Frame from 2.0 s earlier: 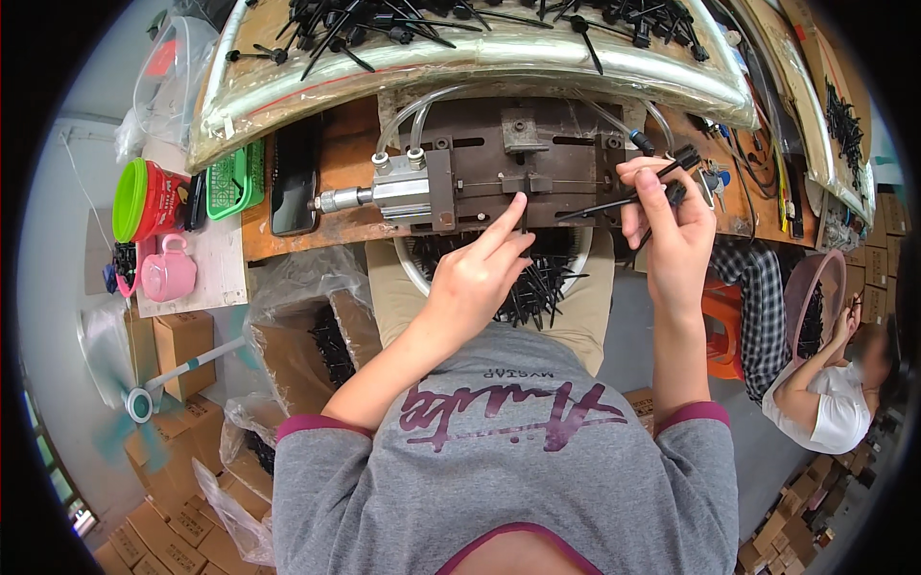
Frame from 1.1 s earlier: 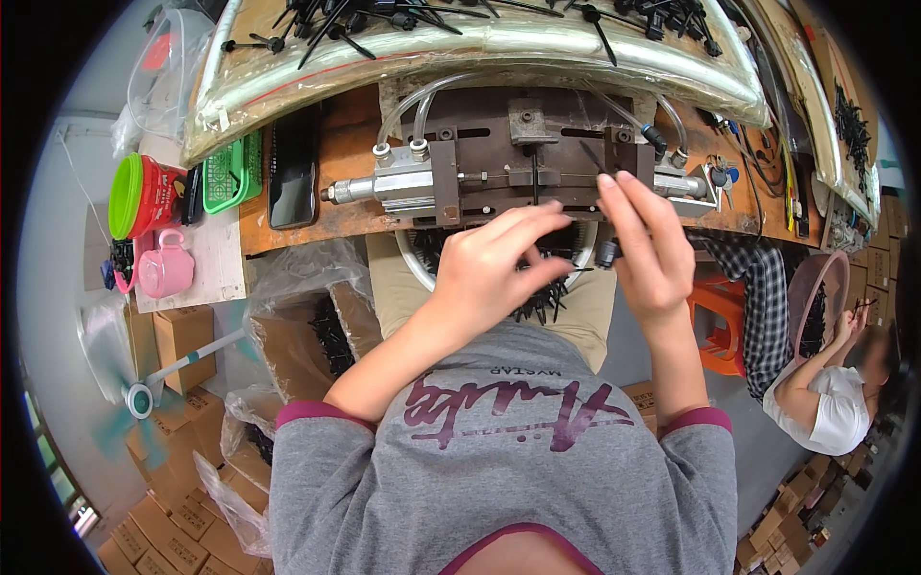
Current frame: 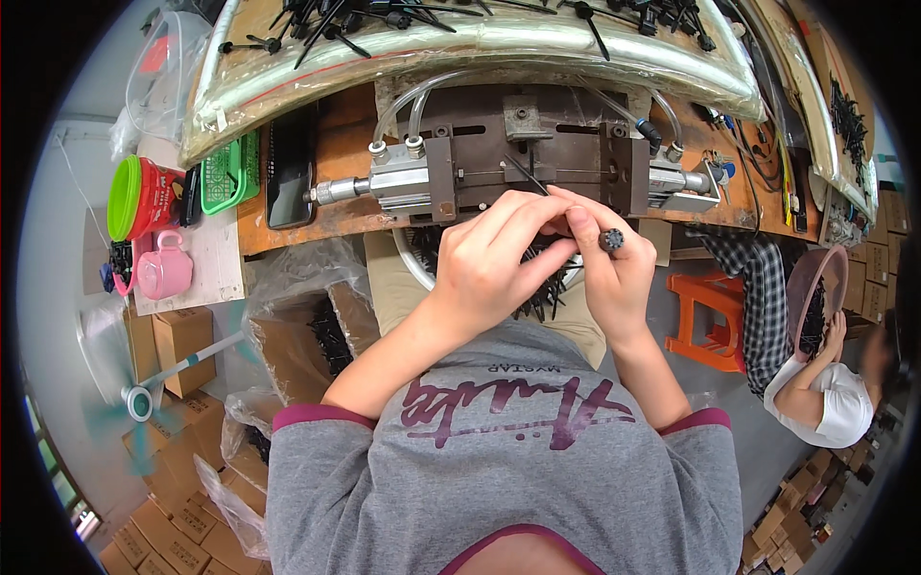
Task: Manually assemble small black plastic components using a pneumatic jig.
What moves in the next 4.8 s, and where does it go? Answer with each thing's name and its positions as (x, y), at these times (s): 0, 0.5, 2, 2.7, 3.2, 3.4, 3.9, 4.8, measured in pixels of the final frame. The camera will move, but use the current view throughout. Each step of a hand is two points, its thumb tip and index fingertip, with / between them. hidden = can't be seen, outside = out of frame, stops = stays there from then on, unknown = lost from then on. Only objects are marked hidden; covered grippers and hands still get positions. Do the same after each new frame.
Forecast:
bunch of black plastic stems: (599, 233) (652, 246) (523, 161) hidden hidden hidden hidden hidden
black plastic stem with cap: (593, 29) (593, 29) (593, 29) (594, 13) (603, 53) (630, 100) (524, 199) (536, 156)
left hand: (563, 237)/(559, 208) (524, 242)/(533, 219) unknown
right hand: (563, 215)/(556, 194) (604, 211)/(600, 193) (533, 233)/(534, 226) (582, 72)/(599, 34) (631, 85)/(634, 71) (640, 135)/(640, 121) (642, 64)/(639, 29) outside

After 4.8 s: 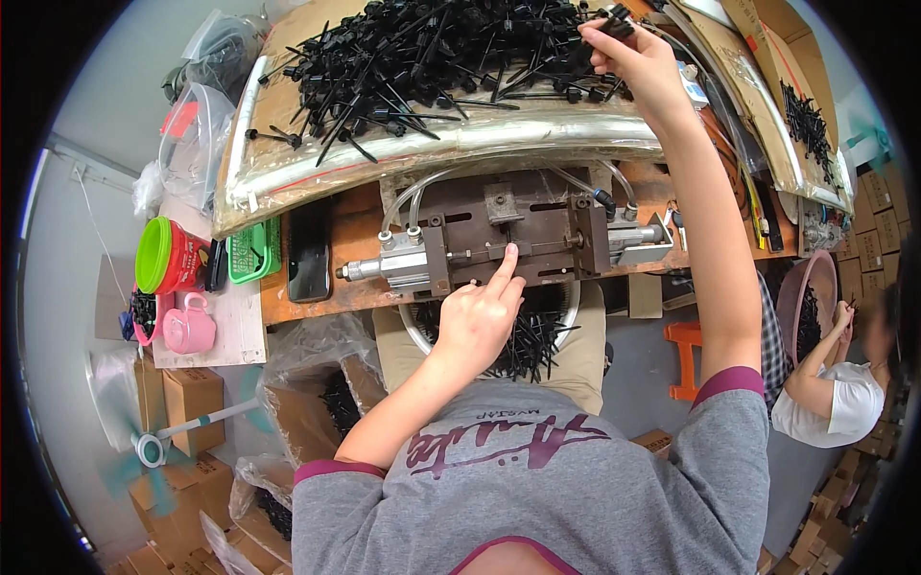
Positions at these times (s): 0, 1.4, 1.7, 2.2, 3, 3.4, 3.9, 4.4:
bunch of black plastic stems: (606, 33) (558, 305) (568, 274) (576, 262) hidden hidden hidden hidden
black plastic stem with cap: hidden hidden hidden hidden (483, 72) (486, 211) (506, 244) (506, 242)
bunch of black plastic stems: hidden hidden hidden hidden hidden hidden (502, 90) (548, 82)
left hand: (517, 303)/(515, 281) (535, 315)/(536, 276) (512, 310)/(515, 288) (514, 307)/(513, 286) (479, 74)/(475, 66) (494, 237)/(496, 171) (514, 315)/(510, 297) (532, 302)/(519, 268)
right hand: (582, 39)/(576, 28) (552, 297)/(546, 267) (550, 269)/(552, 234) (555, 281)/(566, 252) (520, 277)/(523, 257) (538, 65)/(527, 56) (521, 84)/(498, 74) (575, 64)/(563, 59)

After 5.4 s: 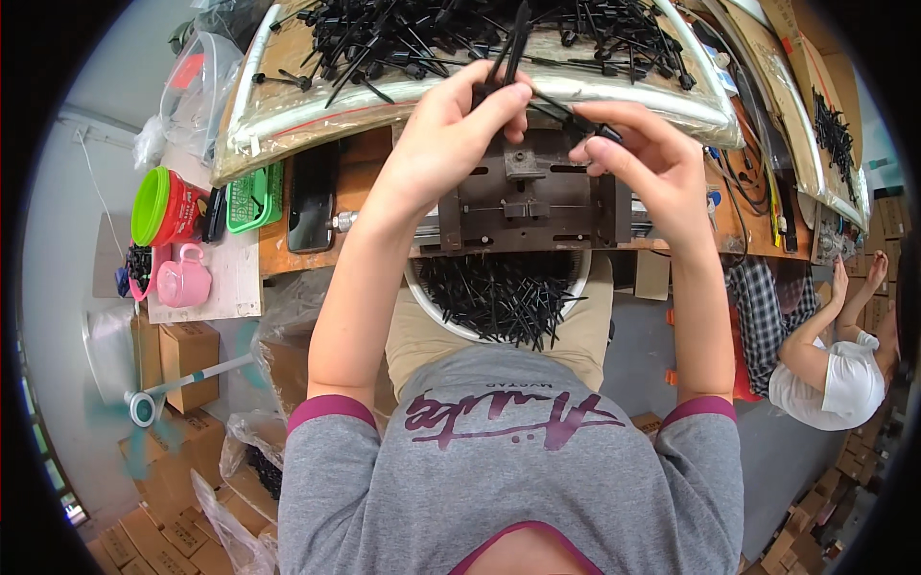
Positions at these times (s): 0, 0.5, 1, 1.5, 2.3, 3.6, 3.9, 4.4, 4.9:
bunch of black plastic stems: (509, 75) (421, 145) (413, 171) (454, 211) (503, 211) (494, 217) (491, 221) (499, 222) (526, 196)
black plastic stem with cap: (576, 122) (528, 209) (527, 200) hidden hidden hidden hidden hidden hidden
black plastic stem with cap: hidden (480, 159) (473, 198) (558, 261) (523, 211) hidden hidden hidden hidden
black plastic stem with cap: hidden hidden hidden hidden hidden (516, 260) (526, 203) (523, 220) hidden
left hand: (529, 88)/(536, 89) (440, 153)/(457, 152) (427, 188)/(445, 188) (468, 233)/(487, 216) (495, 225)/(511, 260) (493, 231)/(525, 226) (497, 274)/(489, 194) (513, 278)/(511, 247) (528, 267)/(528, 247)
right hand: (589, 145)/(577, 108) (540, 268)/(536, 247) (530, 265)/(525, 234) (557, 304)/(562, 275) (510, 286)/(509, 251) (520, 295)/(522, 269) (537, 269)/(537, 255) (562, 166)/(573, 145) (582, 83)/(588, 69)

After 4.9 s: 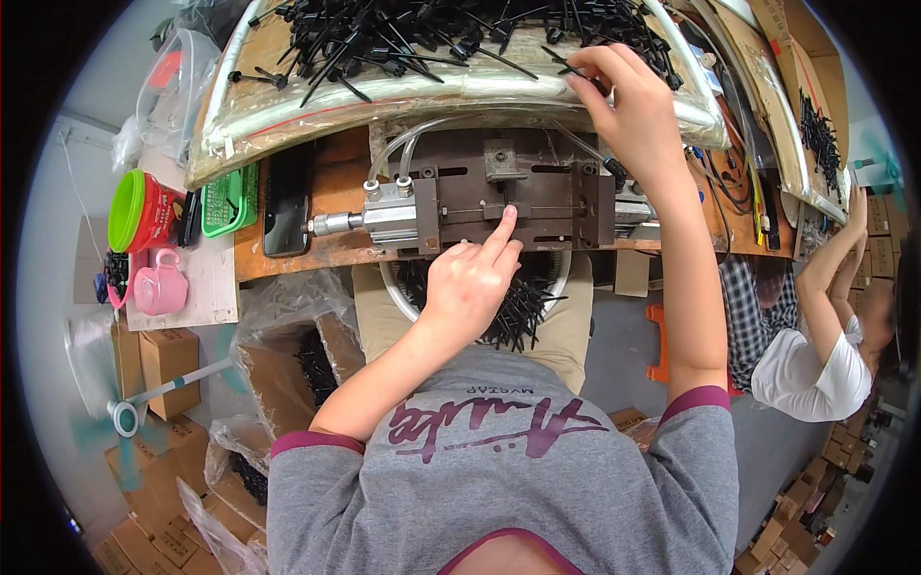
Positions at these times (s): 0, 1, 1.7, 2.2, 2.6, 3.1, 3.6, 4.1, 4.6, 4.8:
black plastic stem with cap: (570, 66) (506, 197) hidden hidden hidden hidden hidden hidden hidden hidden
black plastic stem with cap: hidden (523, 18) (507, 207) (510, 196) hidden hidden hidden hidden hidden hidden
bunch of black plastic stems: hidden hidden (548, 54) (593, 29) (574, 26) (614, 120) (586, 210) (604, 199) (587, 218) (571, 233)
black plastic stem with cap: hidden hidden hidden hidden (548, 60) (508, 210) hidden hidden hidden hidden
black plastic stem with cap: hidden hidden hidden hidden hidden (575, 113) (541, 214) (507, 213) stops
black plastic stem with cap: hidden hidden hidden hidden hidden hidden hidden hidden (563, 242) (548, 261)
left hand: (509, 269)/(510, 248) (531, 52)/(518, 41) (506, 276)/(509, 258) (519, 270)/(515, 244) (573, 111)/(528, 45) (508, 277)/(513, 256) (518, 269)/(519, 232) (508, 290)/(513, 267) (527, 280)/(530, 243) (535, 294)/(539, 243)
right hand: (570, 81)/(576, 67) (514, 266)/(517, 245) (570, 56)/(563, 46) outside (603, 11)/(596, 7) (649, 99)/(631, 95) (612, 182)/(596, 179) (630, 175)/(614, 169) (609, 193)/(594, 189) (597, 195)/(579, 194)

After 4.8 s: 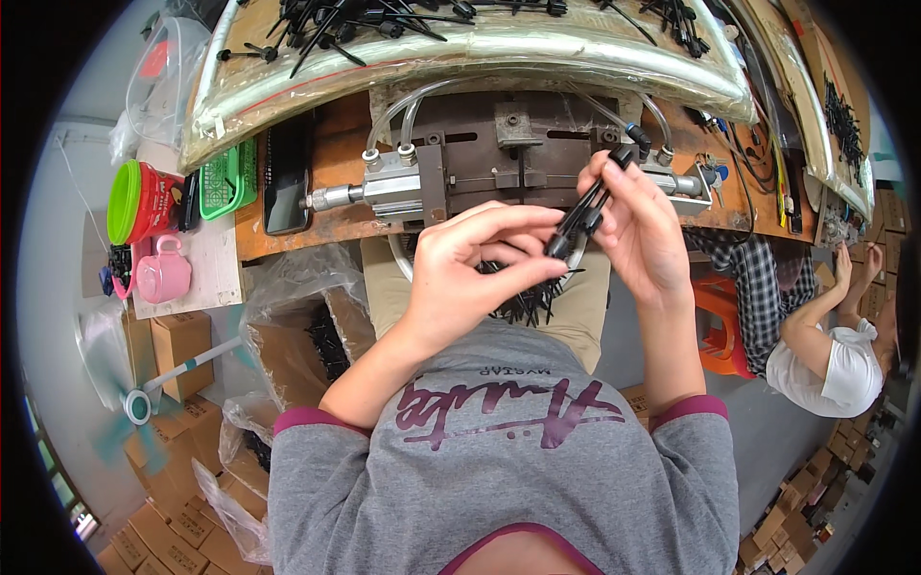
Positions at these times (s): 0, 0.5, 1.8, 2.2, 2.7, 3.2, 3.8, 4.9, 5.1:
bunch of black plastic stems: (591, 204) (624, 208) (622, 203) (530, 189) (522, 166) (521, 162) hidden hidden hidden
black plastic stem with cap: (566, 234) (522, 168) hidden hidden hidden hidden hidden hidden hidden
bunch of black plastic stems: hidden hidden hidden hidden outside outside outside (637, 191) (613, 207)
black plastic stem with cap: hidden hidden hidden hidden hidden hidden (549, 9) (523, 166) (523, 185)
left hand: (552, 271)/(555, 214) (521, 243)/(524, 220) (519, 236)/(516, 223) (518, 249)/(517, 224) (515, 241)/(519, 224) (520, 240)/(520, 222) (542, 75)/(524, 20) (530, 245)/(527, 222) (556, 274)/(566, 242)
right hand: (619, 164)/(600, 162) (621, 198)/(617, 174) (609, 196)/(609, 189) (554, 93)/(562, 97) outside outside outside (624, 174)/(616, 177) (587, 201)/(581, 202)

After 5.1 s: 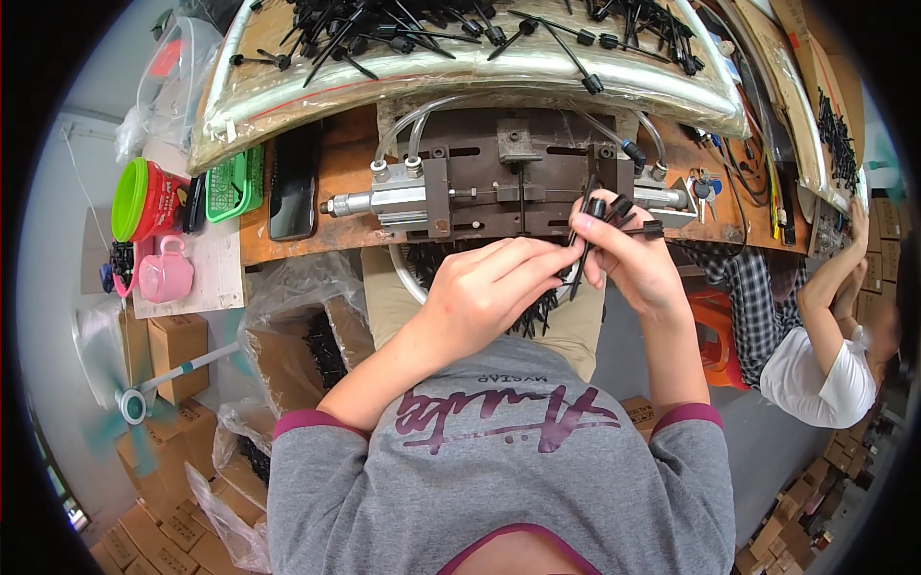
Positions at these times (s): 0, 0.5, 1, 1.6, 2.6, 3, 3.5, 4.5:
bunch of black plastic stems: (607, 220) (629, 221) (612, 216) (619, 263) (619, 270) (561, 278) (636, 232) hidden
black plastic stem with cap: (573, 239) (520, 179) (522, 199) hidden hidden hidden hidden hidden
black plastic stem with cap: hidden hidden (571, 271) (521, 181) hidden hidden hidden hidden
black plastic stem with cap: hidden hidden hidden hidden hidden (551, 264) (522, 178) hidden
black plastic stem with cap: (578, 66) (578, 66) (578, 66) (578, 66) (578, 66) (578, 66) (578, 66) (546, 102)
left hand: (553, 284)/(562, 253) (514, 253)/(521, 233) (549, 304)/(561, 267) (522, 257)/(524, 233) (520, 254)/(517, 238) (557, 284)/(554, 245) (527, 254)/(523, 232) (556, 181)/(561, 149)
right hand: (583, 214)/(577, 216) (606, 215)/(598, 200) (612, 195)/(592, 193) (602, 233)/(604, 217) (601, 229)/(614, 215) (565, 246)/(561, 224) (608, 244)/(633, 197) (527, 250)/(530, 230)

